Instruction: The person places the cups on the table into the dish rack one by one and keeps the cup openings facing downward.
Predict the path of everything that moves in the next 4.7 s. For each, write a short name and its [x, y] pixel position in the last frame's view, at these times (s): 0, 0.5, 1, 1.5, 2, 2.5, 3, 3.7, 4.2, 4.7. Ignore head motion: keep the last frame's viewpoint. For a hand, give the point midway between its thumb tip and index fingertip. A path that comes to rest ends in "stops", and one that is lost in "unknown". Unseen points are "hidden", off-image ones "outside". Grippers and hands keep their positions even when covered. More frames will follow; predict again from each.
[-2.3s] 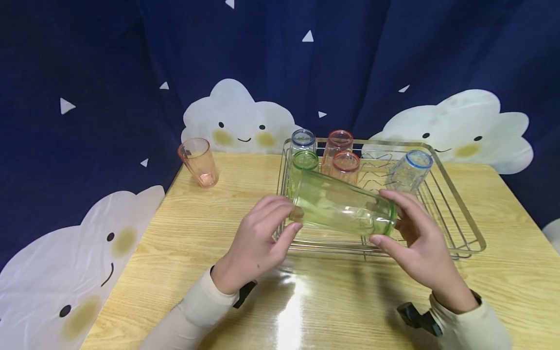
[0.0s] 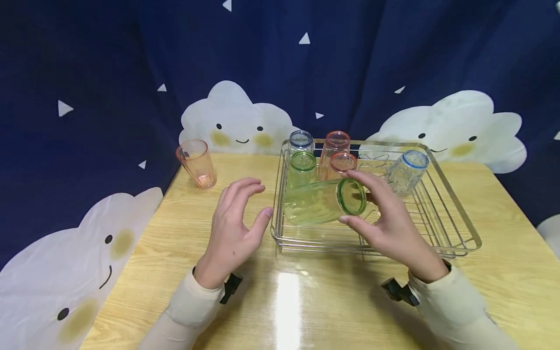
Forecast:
green translucent plastic cup: [325, 201] [314, 205] [309, 210] [304, 216] stops
left hand: [270, 199] [269, 200] [271, 200] [274, 202] [274, 201] [272, 201] [266, 195] [237, 182] [212, 175] [201, 162]
right hand: [346, 195] [331, 200] [318, 203] [310, 211] [307, 208] [306, 205] [319, 205] [357, 205] [362, 208] [365, 211]

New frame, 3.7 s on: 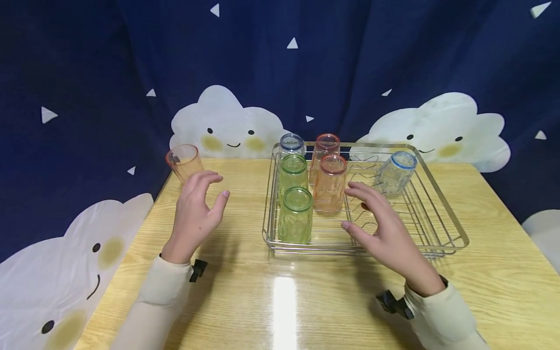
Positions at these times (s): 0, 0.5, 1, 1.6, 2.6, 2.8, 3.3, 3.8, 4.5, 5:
orange-pink translucent plastic cup: [187, 164] [187, 164] [187, 164] [187, 164] [188, 169] [189, 168] [188, 170] [190, 173] [195, 163] [203, 154]
left hand: [227, 185] [202, 179] [191, 166] [186, 164] [190, 166] [190, 168] [191, 172] [193, 173] [197, 167] [204, 163]
right hand: [347, 207] [352, 209] [355, 212] [353, 213] [351, 214] [351, 215] [352, 214] [354, 215] [357, 216] [359, 215]

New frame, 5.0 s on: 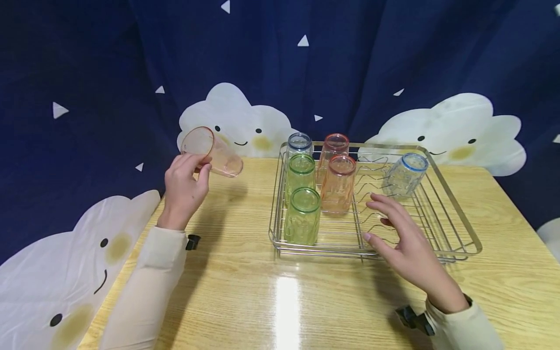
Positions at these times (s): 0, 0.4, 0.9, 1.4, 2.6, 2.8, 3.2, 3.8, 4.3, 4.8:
orange-pink translucent plastic cup: [213, 153] [221, 145] [247, 146] [268, 162] [310, 191] [315, 198] [329, 202] [337, 202] [340, 200] [359, 195]
left hand: [211, 161] [219, 156] [243, 168] [264, 189] [297, 217] [301, 224] [310, 228] [300, 221] [301, 219] [293, 206]
right hand: [368, 218] [368, 221] [370, 221] [369, 222] [360, 215] [360, 215] [363, 213] [372, 214] [375, 212] [397, 204]

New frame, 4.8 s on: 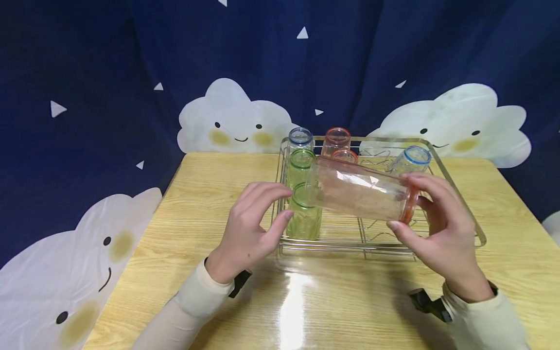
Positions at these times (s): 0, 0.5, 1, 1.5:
orange-pink translucent plastic cup: [361, 191] [375, 188] [371, 201] [355, 209]
right hand: [400, 199] [410, 190] [390, 199] [367, 208]

